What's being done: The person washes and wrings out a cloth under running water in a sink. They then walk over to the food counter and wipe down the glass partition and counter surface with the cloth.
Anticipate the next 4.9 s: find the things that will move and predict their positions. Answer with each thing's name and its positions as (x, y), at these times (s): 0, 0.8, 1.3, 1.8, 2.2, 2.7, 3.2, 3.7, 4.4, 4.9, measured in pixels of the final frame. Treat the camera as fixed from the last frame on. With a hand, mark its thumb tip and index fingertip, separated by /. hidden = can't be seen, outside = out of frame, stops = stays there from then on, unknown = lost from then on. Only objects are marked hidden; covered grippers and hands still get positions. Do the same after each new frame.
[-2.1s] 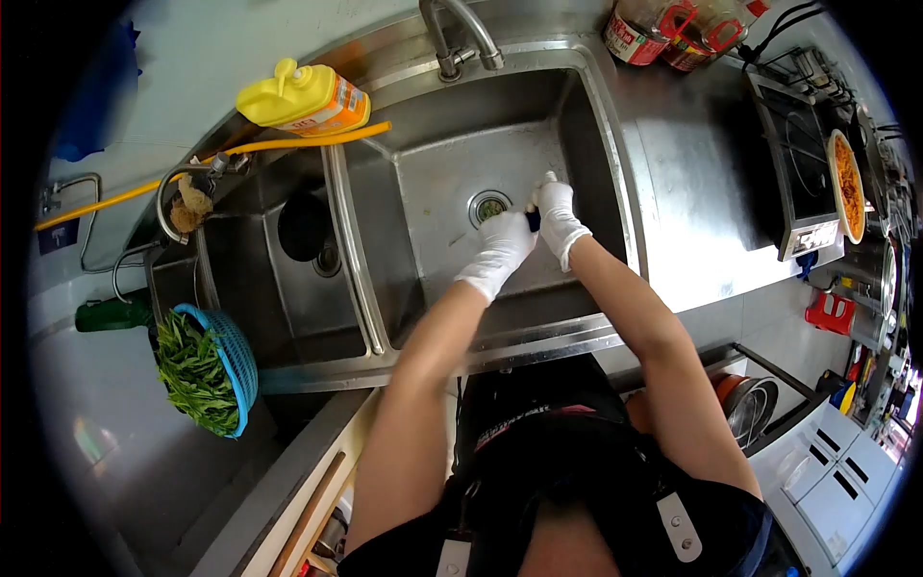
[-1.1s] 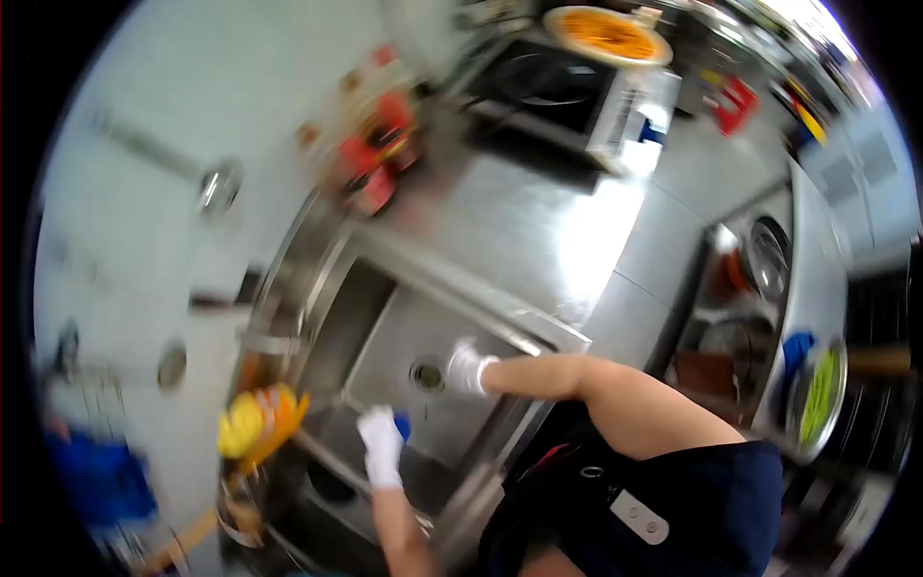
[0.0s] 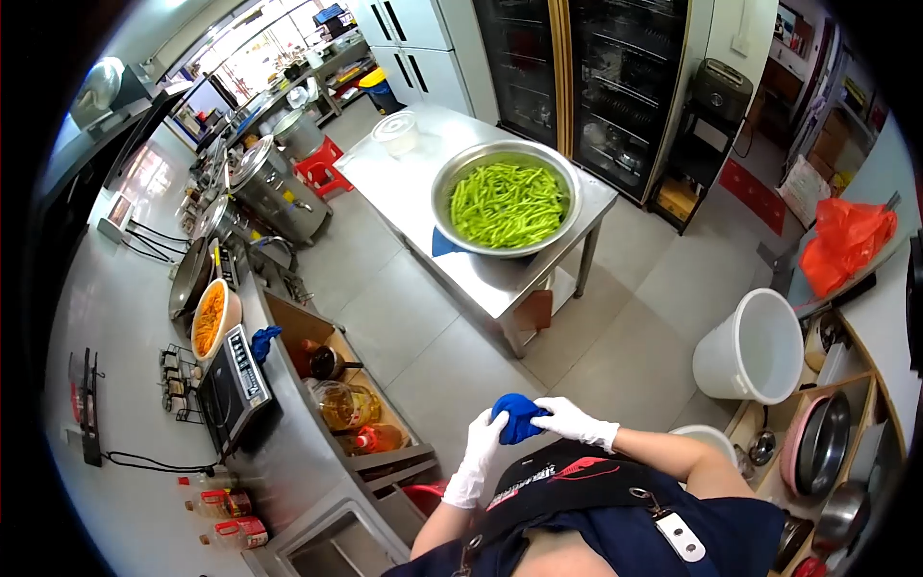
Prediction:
blue cloth: (516, 417) (682, 243) (738, 193) (786, 160) (801, 142) (810, 136) (786, 101) (763, 73) (702, 34) (665, 13)
left hand: (507, 414)/(506, 409) (669, 228)/(670, 237) (742, 186)/(740, 188) (788, 156)/(787, 158) (802, 129)/(802, 136) (809, 133)/(809, 135) (782, 98)/(781, 101) (756, 68)/(755, 69) (696, 32)/(694, 32) (663, 15)/(664, 18)
right hand: (532, 422)/(527, 416) (701, 243)/(699, 240) (763, 217)/(759, 214) (789, 164)/(785, 164) (809, 149)/(807, 150) (816, 137)/(810, 136) (791, 96)/(790, 102) (766, 70)/(766, 74) (699, 28)/(702, 32) (663, 6)/(662, 8)

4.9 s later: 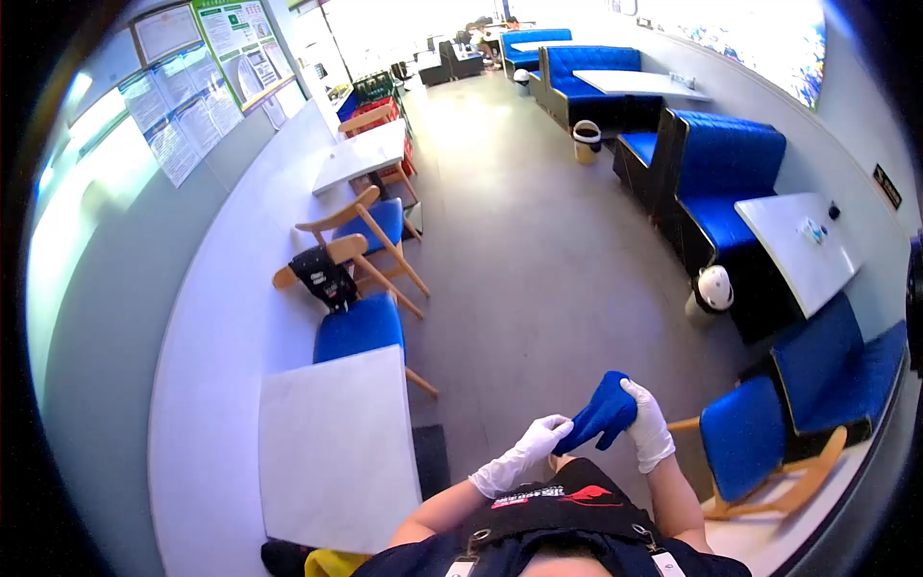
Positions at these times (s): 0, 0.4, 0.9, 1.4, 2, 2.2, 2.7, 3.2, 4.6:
blue cloth: (601, 413) (517, 250) (474, 150) (457, 91) (447, 67) (453, 67) (436, 54) (435, 51) (407, 53)
left hand: (572, 423)/(575, 427) (495, 255)/(522, 268) (469, 143)/(478, 145) (452, 90)/(452, 89) (441, 66)/(445, 68) (441, 66)/(445, 67) (430, 54)/(433, 52) (433, 53)/(435, 53) (398, 49)/(405, 51)
right hand: (628, 378)/(613, 382) (525, 215)/(519, 223) (498, 158)/(499, 159) (459, 91)/(458, 87) (447, 62)/(440, 67) (444, 63)/(443, 67) (440, 46)/(432, 48) (430, 45)/(429, 46) (414, 54)/(413, 57)

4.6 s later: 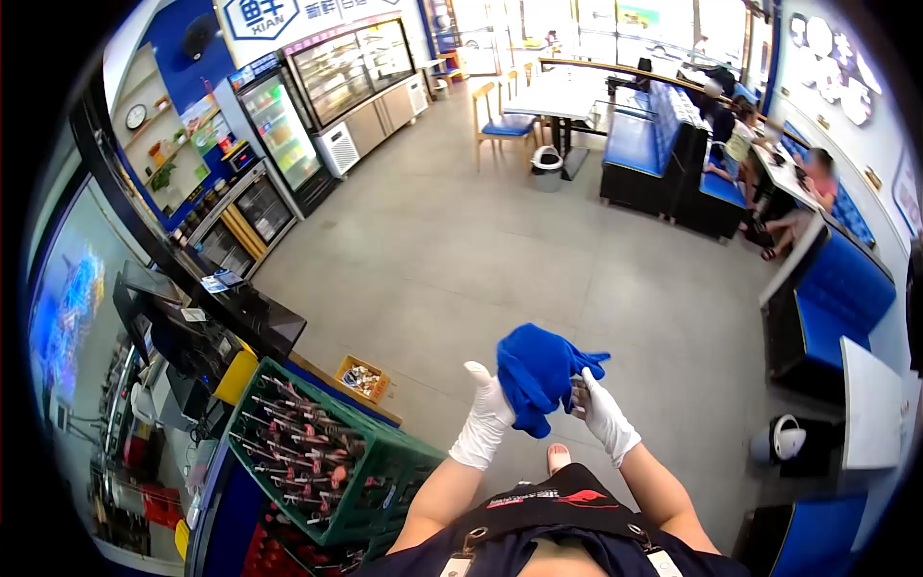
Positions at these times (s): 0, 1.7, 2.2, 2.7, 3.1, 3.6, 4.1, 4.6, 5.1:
blue cloth: (539, 372) (300, 180) (266, 208) (248, 206) (231, 203) (219, 210) (208, 210) (212, 203) (195, 204)
sliding glass panel: hidden (141, 286) (141, 286) (141, 286) (141, 286) (144, 283) (141, 287) (144, 273) (148, 267)
left hand: (464, 363)/(532, 345) (275, 184)/(281, 186) (246, 214)/(245, 220) (238, 225)/(235, 228) (218, 222)/(215, 225) (182, 257)/(178, 257) (178, 257)/(178, 260) (172, 251)/(174, 253) (170, 249)/(169, 249)
right hand: (584, 370)/(566, 380) (309, 180)/(304, 181) (284, 188)/(287, 198) (257, 188)/(258, 188) (226, 201)/(223, 207) (213, 214)/(211, 219) (205, 214)/(203, 218) (207, 208)/(207, 210) (189, 206)/(189, 207)

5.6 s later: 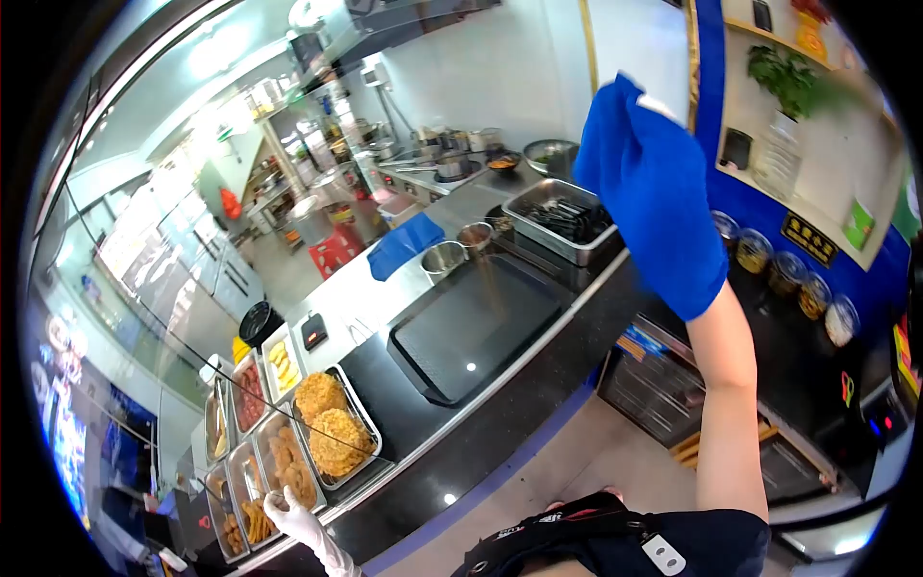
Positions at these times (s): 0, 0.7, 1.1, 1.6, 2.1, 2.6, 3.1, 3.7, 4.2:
blue cloth: (652, 195) (571, 41) (578, 46) (520, 87) (539, 43) (280, 89) (361, 77) (392, 420) (373, 372)
sliding glass panel: (368, 245) (389, 212) (402, 200) (409, 197) (389, 196) (384, 185) (343, 206) (357, 230) (356, 259)
left hand: (284, 489)/(276, 494) (335, 451)/(327, 457) (353, 437)/(346, 442) (352, 436)/(346, 444) (353, 438)/(346, 447) (356, 435)/(348, 445) (366, 423)/(356, 439) (315, 448)/(348, 428) (285, 413)/(310, 396)
right hand: (640, 120)/(617, 107) (560, 1)/outside outside (503, 86)/(474, 48) (506, 3)/outside (199, 99)/(235, 19) (281, 53)/outside (385, 428)/(360, 431) (368, 411)/(340, 399)

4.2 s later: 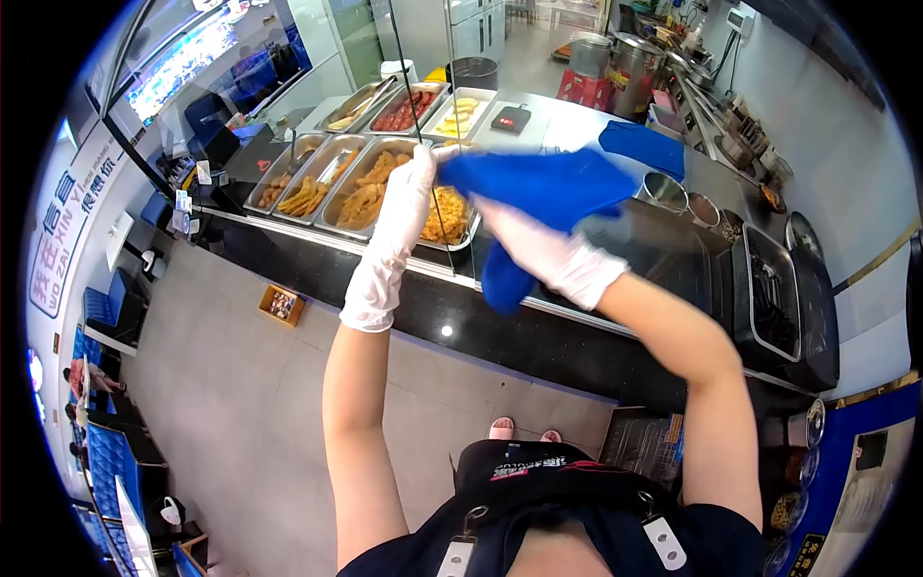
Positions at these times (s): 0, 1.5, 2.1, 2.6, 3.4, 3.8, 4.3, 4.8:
blue cloth: (537, 199) hidden (849, 303) (822, 330) (789, 357) (882, 284) hidden (841, 118)
sliding glass panel: (620, 108) (689, 165) (713, 157) (707, 140) (698, 119) (696, 100) (690, 86) (687, 87)
left hand: (421, 143)/(460, 154) (472, 150)/(480, 170) (452, 145)/(463, 173) unknown

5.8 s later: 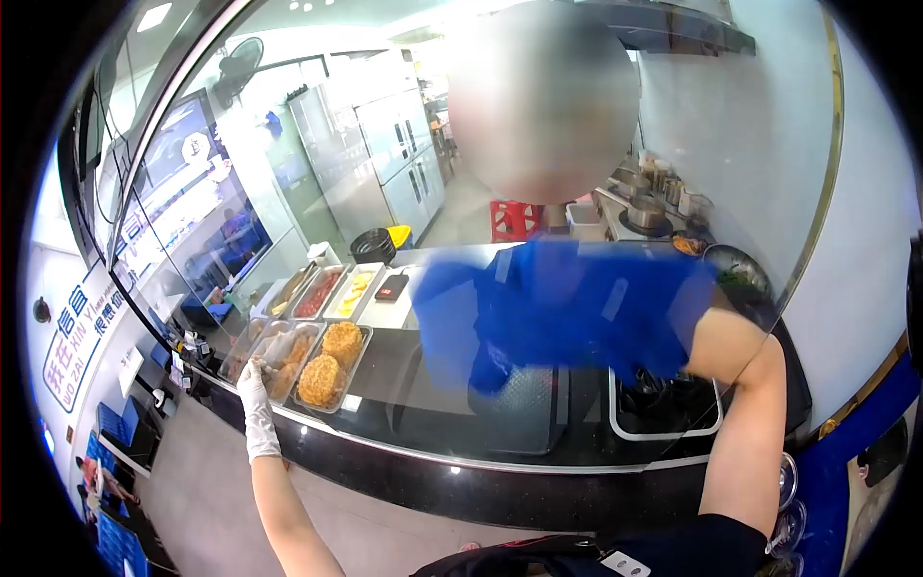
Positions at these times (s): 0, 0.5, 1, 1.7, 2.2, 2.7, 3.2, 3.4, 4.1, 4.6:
blue cloth: (562, 310) (613, 273) (645, 450) (749, 278) (627, 465) (679, 426) (628, 475) (665, 490) (578, 479) (634, 476)
sliding glass panel: (476, 224) (484, 238) (492, 278) (492, 276) (501, 286) (499, 286) (482, 300) (479, 305) (474, 314) (479, 312)
right hand: (602, 340)/(564, 335) (695, 350)/(646, 337) (622, 414)/(601, 418) (750, 401)/(731, 386) (643, 438)/(625, 446) (675, 412)/(689, 393) (647, 465)/(660, 466) (685, 470)/(687, 468) (570, 474)/(587, 475) (662, 456)/(648, 450)

